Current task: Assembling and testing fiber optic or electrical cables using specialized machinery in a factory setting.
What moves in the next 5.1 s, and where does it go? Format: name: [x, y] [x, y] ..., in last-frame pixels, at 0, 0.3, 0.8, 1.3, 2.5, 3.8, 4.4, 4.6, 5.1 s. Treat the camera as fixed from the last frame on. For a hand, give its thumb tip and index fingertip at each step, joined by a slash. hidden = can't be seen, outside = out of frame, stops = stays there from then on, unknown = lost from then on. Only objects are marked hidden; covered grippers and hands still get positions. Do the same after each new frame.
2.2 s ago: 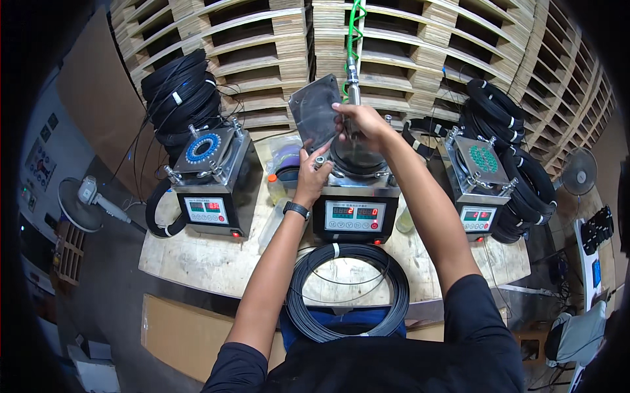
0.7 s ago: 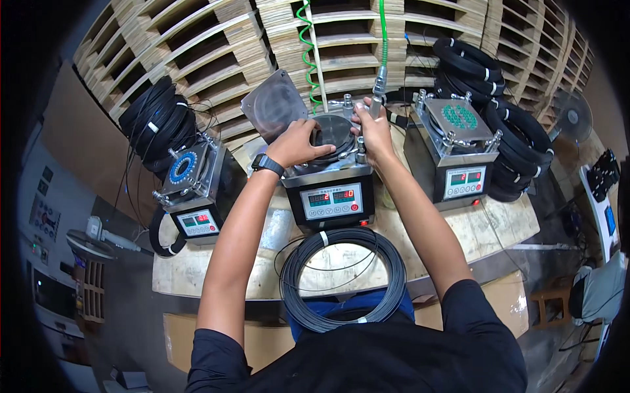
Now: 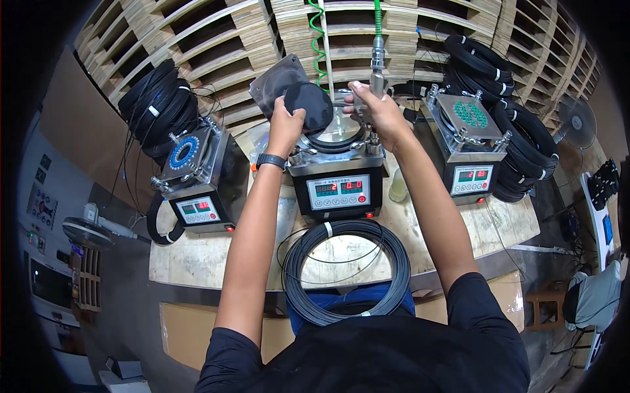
round black polishing pad: [308, 107] [315, 105] [316, 106] [316, 107] [316, 108] [299, 99] stops
metal spray gun on green hose: [376, 86] [364, 90] [359, 101] [358, 99] [365, 95] [356, 79] [357, 93] [374, 96] [344, 93]
left hand: [300, 109]/[290, 96] [307, 111]/[301, 95] [305, 114]/[303, 100] [305, 114]/[302, 99] [305, 116]/[302, 99] [297, 114]/[291, 97] [290, 112]/[279, 97] stops
right hand: [357, 83]/[350, 88] [342, 90]/[337, 94] [333, 109]/[329, 103] [333, 108]/[328, 101] [342, 102]/[343, 96] [338, 94]/[342, 89] [333, 95]/[336, 90] [355, 93]/[365, 88] [320, 96]/[324, 91]

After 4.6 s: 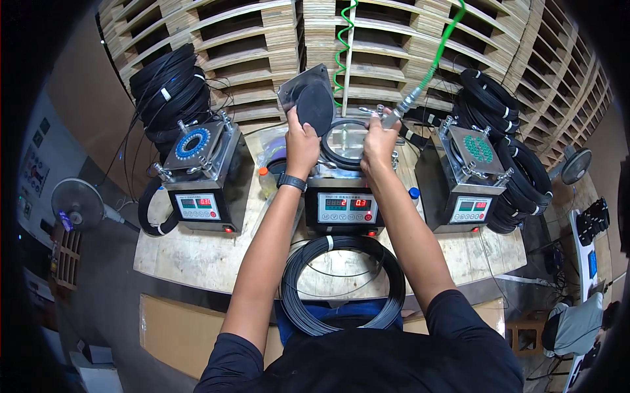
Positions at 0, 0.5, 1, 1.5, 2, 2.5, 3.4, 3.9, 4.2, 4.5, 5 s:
round black polishing pad: [315, 109] [315, 109] [319, 109] [359, 139] [360, 139] [356, 141] [364, 150] [341, 109] [357, 138] [360, 143] [353, 142]
metal spray gun on green hose: [391, 119] [363, 112] [411, 109] [418, 117] [418, 116] [408, 113] [412, 114] [414, 122] [404, 112] [407, 116] [387, 99]
left hand: [308, 122]/[298, 105] [305, 122]/[296, 105] [306, 122]/[302, 104] [353, 164]/[353, 147] [366, 165]/[343, 134] [370, 131]/[334, 126] [356, 174]/[347, 146] [342, 125]/[336, 122] [352, 153]/[342, 137] [357, 161]/[345, 129] [358, 162]/[343, 140]
right hand: [373, 114]/[384, 110] [340, 111]/[343, 106] [394, 101]/[402, 106] [398, 107]/[406, 105] [397, 110]/[401, 109] [390, 108]/[394, 109] [394, 110]/[397, 111] [397, 112]/[404, 112] [386, 108]/[390, 109] [389, 110]/[392, 112] [370, 96]/[369, 98]

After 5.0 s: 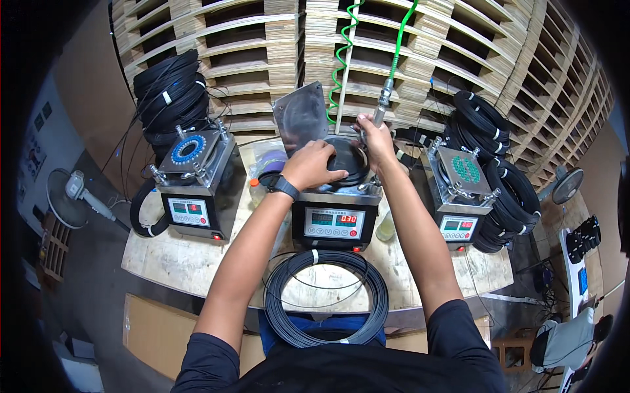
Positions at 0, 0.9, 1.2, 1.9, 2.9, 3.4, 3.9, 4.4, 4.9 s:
square metal polishing plate with green connector holders: [300, 116] [300, 116] [300, 116] [299, 118] [300, 115] [301, 120] [331, 133] [356, 142] [346, 146]
metal spray gun on green hose: [377, 119] [388, 123] [379, 123] [380, 117] [371, 109] [329, 90] stops
left hand: [346, 178]/[333, 157] [361, 169]/[334, 152] [354, 172]/[329, 156] [303, 159]/[291, 143] [308, 163]/[287, 143] [313, 162]/[286, 138] [322, 159]/[317, 146] [310, 146]/[318, 158] [315, 144]/[316, 154]
right hand: [361, 115]/[361, 116] [368, 121]/[366, 124] [358, 120]/[353, 126] [360, 113]/[357, 117] [379, 110]/[387, 106] [336, 106]/[334, 119] [342, 119]/[341, 132] [382, 136]/[381, 143] [366, 146]/[371, 160]

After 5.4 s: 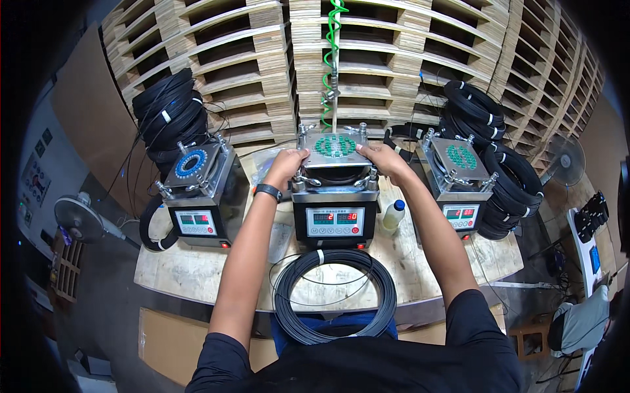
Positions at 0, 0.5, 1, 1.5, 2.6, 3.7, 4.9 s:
left hand: [308, 148]/[308, 161] [305, 158]/[301, 163] [304, 154]/[296, 146] [293, 119]/[300, 121] [311, 171]/[308, 160] [305, 257]/[298, 254] [283, 228]/[281, 231]
right hand: [356, 148]/[358, 160] [361, 150]/[367, 147] [361, 121]/[368, 116] [367, 119]/[356, 123] [382, 151]/[369, 150] [361, 247]/[372, 256] [371, 227]/[371, 227]

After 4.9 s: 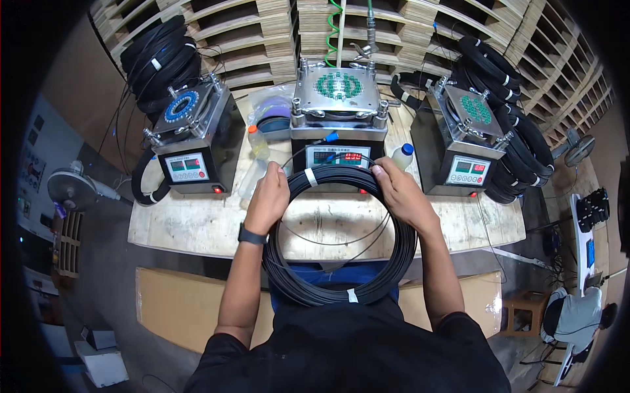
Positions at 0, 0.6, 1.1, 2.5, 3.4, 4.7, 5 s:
square metal polishing plate with green connector holders: [339, 88] [339, 88] [339, 88] [339, 88] [339, 88] [311, 73] [299, 57]
coil of black fiber cable: [341, 236] [343, 204] [338, 197] [337, 199] [336, 259] [335, 247] [335, 247]
left hand: [281, 168]/[279, 172] [275, 151]/[274, 155] [277, 161]/[279, 150] [324, 191]/[321, 158] [318, 218]/[310, 211] [308, 100]/[298, 101] [308, 107]/[294, 88]
right hand: [379, 169]/[378, 169] [391, 154]/[387, 152] [387, 165]/[380, 156] [357, 193]/[346, 154] [345, 220]/[342, 204] [318, 43]/[315, 44] [340, 43]/[333, 38]

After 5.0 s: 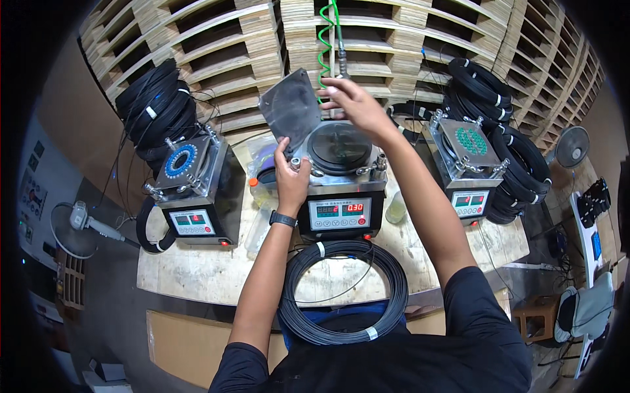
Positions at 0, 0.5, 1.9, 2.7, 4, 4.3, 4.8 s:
blue-capped bottle of yellowish liquid: [396, 208] [399, 206] [318, 120] [326, 117] [337, 112] [387, 129] [395, 165]
right hand: [332, 91]/[324, 84] [390, 213]/[410, 197] [323, 118]/[339, 96] [324, 113]/[343, 100] [331, 106]/[355, 88] [417, 119]/[399, 122] [393, 185]/[395, 166]

